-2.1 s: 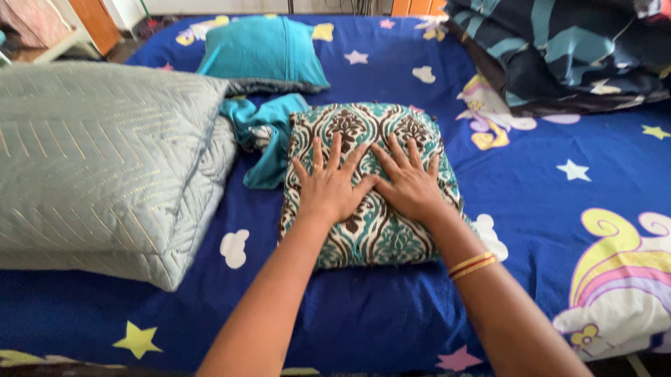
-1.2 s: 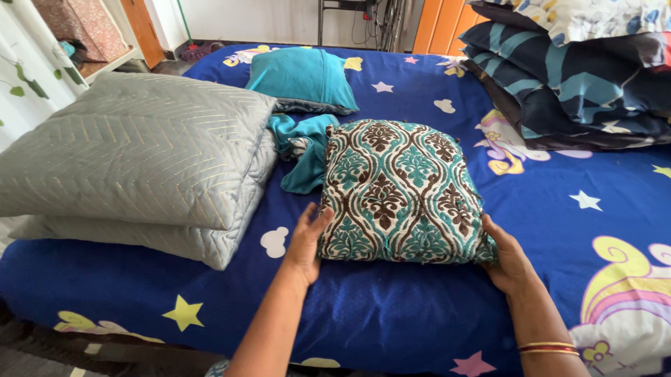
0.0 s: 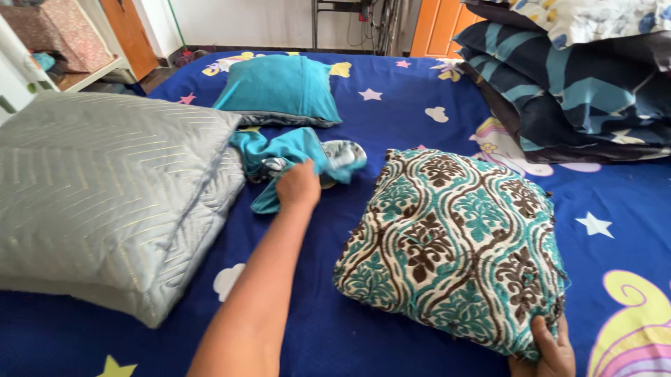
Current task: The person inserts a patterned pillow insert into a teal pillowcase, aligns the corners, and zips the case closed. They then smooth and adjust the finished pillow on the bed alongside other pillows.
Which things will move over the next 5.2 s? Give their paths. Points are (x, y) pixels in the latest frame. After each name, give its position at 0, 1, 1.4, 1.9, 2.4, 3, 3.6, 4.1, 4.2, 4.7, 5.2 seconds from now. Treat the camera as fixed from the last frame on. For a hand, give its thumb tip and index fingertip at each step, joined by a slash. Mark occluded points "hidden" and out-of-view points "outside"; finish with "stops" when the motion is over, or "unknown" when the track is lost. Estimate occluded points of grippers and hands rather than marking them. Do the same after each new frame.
teal and brown patterned pillow insert: (457, 247) (451, 257) (445, 246) (495, 302) (473, 302) (440, 279) (568, 254) (489, 264) (469, 262) (454, 244) (450, 209)
teal pillowcase with printed front: (294, 162) (356, 223) (353, 214) (371, 231) (364, 196) (347, 210) (324, 161) (319, 201) (320, 187) (309, 200) (340, 166)
left hand: (315, 169)/(309, 164) (290, 250)/(271, 233) (324, 284)/(321, 254) (380, 164)/(380, 172) (368, 184)/(368, 165) (330, 184)/(318, 179) (381, 255)/(363, 215) (355, 243)/(356, 241) (343, 199)/(345, 199) (370, 183)/(369, 187) (416, 169)/(419, 168)
right hand: (536, 319)/(543, 289) (552, 331)/(530, 318) (581, 244)/(551, 242) (563, 264)/(549, 259) (559, 286)/(548, 278) (526, 256)/(523, 255) (633, 198)/(619, 190) (515, 187)/(499, 191) (492, 191)/(481, 196) (466, 189)/(463, 173) (461, 173)/(444, 149)

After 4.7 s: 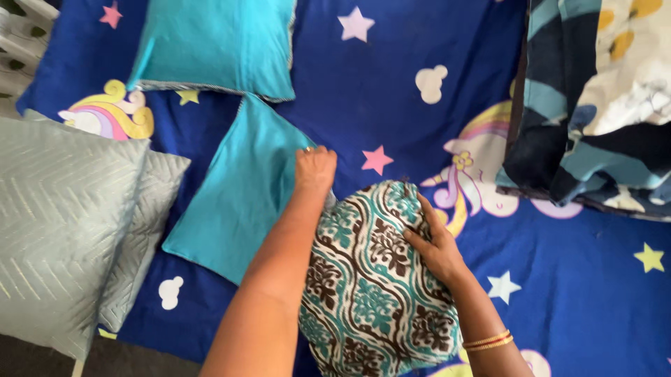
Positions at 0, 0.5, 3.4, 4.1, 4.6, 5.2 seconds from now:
teal and brown patterned pillow insert: (372, 283) (365, 282) (350, 280) (394, 270) (352, 267) (345, 246)
teal pillowcase with printed front: (252, 191) (269, 191) (278, 189) (316, 184) (299, 172) (298, 163)
left hand: (327, 159)/(327, 159) (369, 177)/(375, 172) (349, 290)/(318, 274) (299, 254)/(298, 243) (286, 255)/(280, 241) (282, 252)/(276, 239)
right hand: (404, 234)/(418, 197) (390, 243)/(388, 198) outside (325, 310)/(325, 254) (297, 271)/(305, 230) (292, 256)/(301, 220)

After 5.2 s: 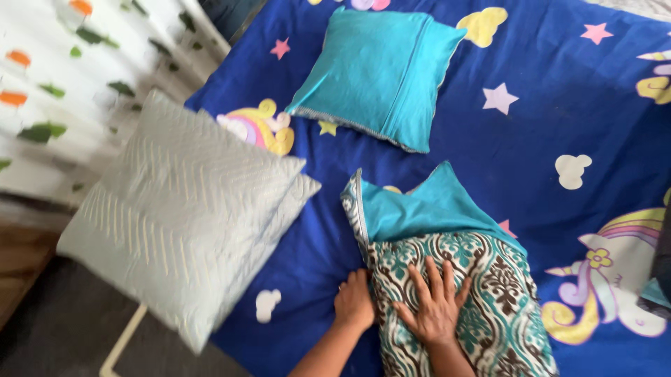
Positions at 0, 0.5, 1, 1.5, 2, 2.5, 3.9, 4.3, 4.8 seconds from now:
teal and brown patterned pillow insert: (457, 309) (455, 293) (446, 299) (445, 328) (441, 343) (446, 357) (443, 335) (434, 349) (426, 364)
teal pillowcase with printed front: (425, 209) (420, 218) (408, 230) (410, 228) (390, 219) (398, 244) (422, 256) (364, 273) (436, 248)
left hand: (369, 293)/(366, 277) (384, 282)/(380, 269) (378, 276)/(372, 261) (379, 266)/(374, 259) (380, 255)/(379, 251) (358, 262)/(365, 259) (395, 299)/(380, 269) (531, 321)/(550, 305) (520, 305)/(531, 283)
right hand: (394, 302)/(412, 266) (404, 299)/(422, 273) (412, 327)/(427, 302) (404, 335)/(419, 308) (386, 281)/(406, 238) (378, 305)/(390, 278) (527, 357)/(536, 324) (491, 374)/(517, 329) outside/(509, 344)

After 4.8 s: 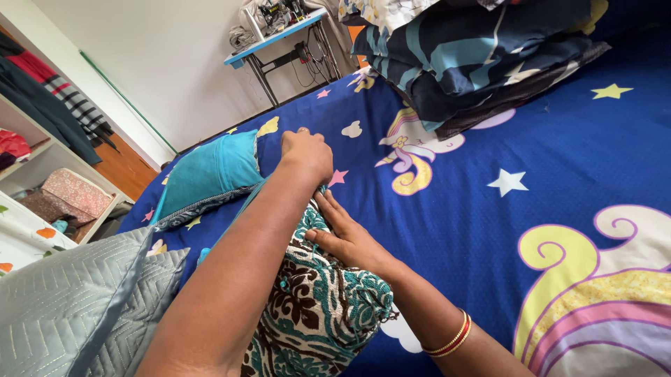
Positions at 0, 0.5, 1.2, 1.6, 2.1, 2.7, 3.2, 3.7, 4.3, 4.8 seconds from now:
teal and brown patterned pillow insert: (309, 293) (297, 294) (320, 292) (330, 278) (332, 289) (320, 285) (314, 296) (320, 259) (319, 298) (331, 303)
teal pillowcase with printed front: (255, 194) (260, 183) (367, 187) (283, 193) (296, 202) (304, 192) (300, 195) (230, 231) (240, 234) (227, 241)
left hand: (321, 175)/(320, 160) (324, 170)/(321, 161) (345, 173)/(360, 158) (348, 167)/(348, 160) (328, 236)/(332, 227) (238, 253)/(237, 244) (253, 254)/(262, 253) (253, 285)/(259, 281) (225, 276)/(224, 269) (218, 284)/(215, 278)
right hand: (310, 233)/(316, 192) (306, 236)/(310, 195) (347, 231)/(343, 182) (337, 224)/(348, 182) (358, 219)/(356, 210) (352, 234)/(362, 208) (205, 345)/(207, 274) (242, 226)/(237, 213) (223, 291)/(230, 267) (235, 312)/(235, 282)

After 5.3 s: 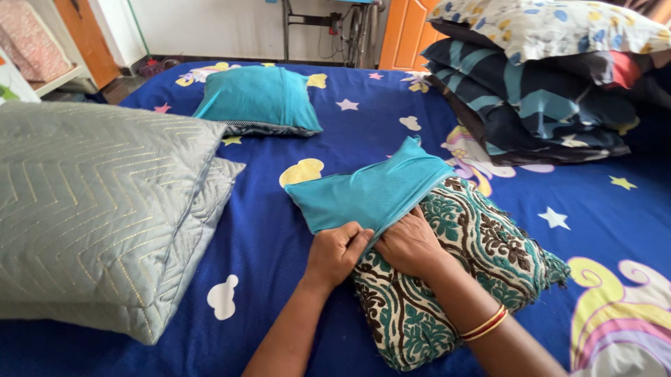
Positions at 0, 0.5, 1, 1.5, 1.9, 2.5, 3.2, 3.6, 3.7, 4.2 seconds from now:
teal and brown patterned pillow insert: (446, 257) (432, 256) (423, 234) (331, 228) (314, 240) (312, 239) (382, 248) (414, 250) (419, 250) (447, 276)
teal pillowcase with printed front: (372, 191) (391, 187) (477, 122) (368, 100) (340, 158) (335, 150) (381, 126) (392, 153) (414, 167) (441, 206)
left hand: (373, 232)/(362, 242) (383, 236)/(365, 243) (418, 196)/(395, 161) (331, 181)/(325, 125) (279, 175)/(277, 130) (281, 169)/(274, 124) (402, 179)/(385, 136) (481, 281)/(460, 190) (494, 278)/(469, 198) (505, 262)/(495, 250)
right hand: (372, 236)/(368, 219) (486, 211)/(476, 202) (517, 270)/(500, 186) (379, 135)/(390, 115) (424, 179)/(414, 169) (379, 237)/(376, 224) (408, 163)/(413, 135) (471, 173)/(472, 167) (496, 207)/(496, 203) (559, 282)/(564, 260)

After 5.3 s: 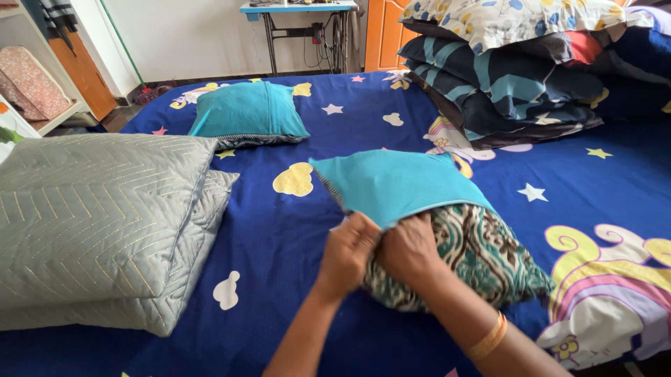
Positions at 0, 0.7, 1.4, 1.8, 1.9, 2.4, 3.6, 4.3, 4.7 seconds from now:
teal and brown patterned pillow insert: (435, 236) (421, 235) (412, 246) (417, 192) (420, 192) (431, 172) (407, 222) (411, 224) (410, 230)
teal pillowcase with printed front: (404, 188) (411, 181) (435, 170) (424, 153) (428, 151) (427, 143) (400, 187) (410, 195) (417, 213)
left hand: (372, 224)/(368, 234) (416, 217)/(403, 206) (518, 247)/(519, 247) (422, 209)/(428, 205) (366, 193)/(365, 185) (359, 205)/(361, 200) (385, 297)/(375, 279) (444, 270)/(434, 259) (475, 271)/(451, 269)
right hand: (373, 239)/(369, 212) (466, 241)/(486, 203) (436, 267)/(446, 240) (433, 224)/(456, 190) (431, 216)/(456, 179) (406, 183)/(403, 155) (390, 272)/(371, 248) (494, 288)/(494, 275) (501, 248)/(503, 245)

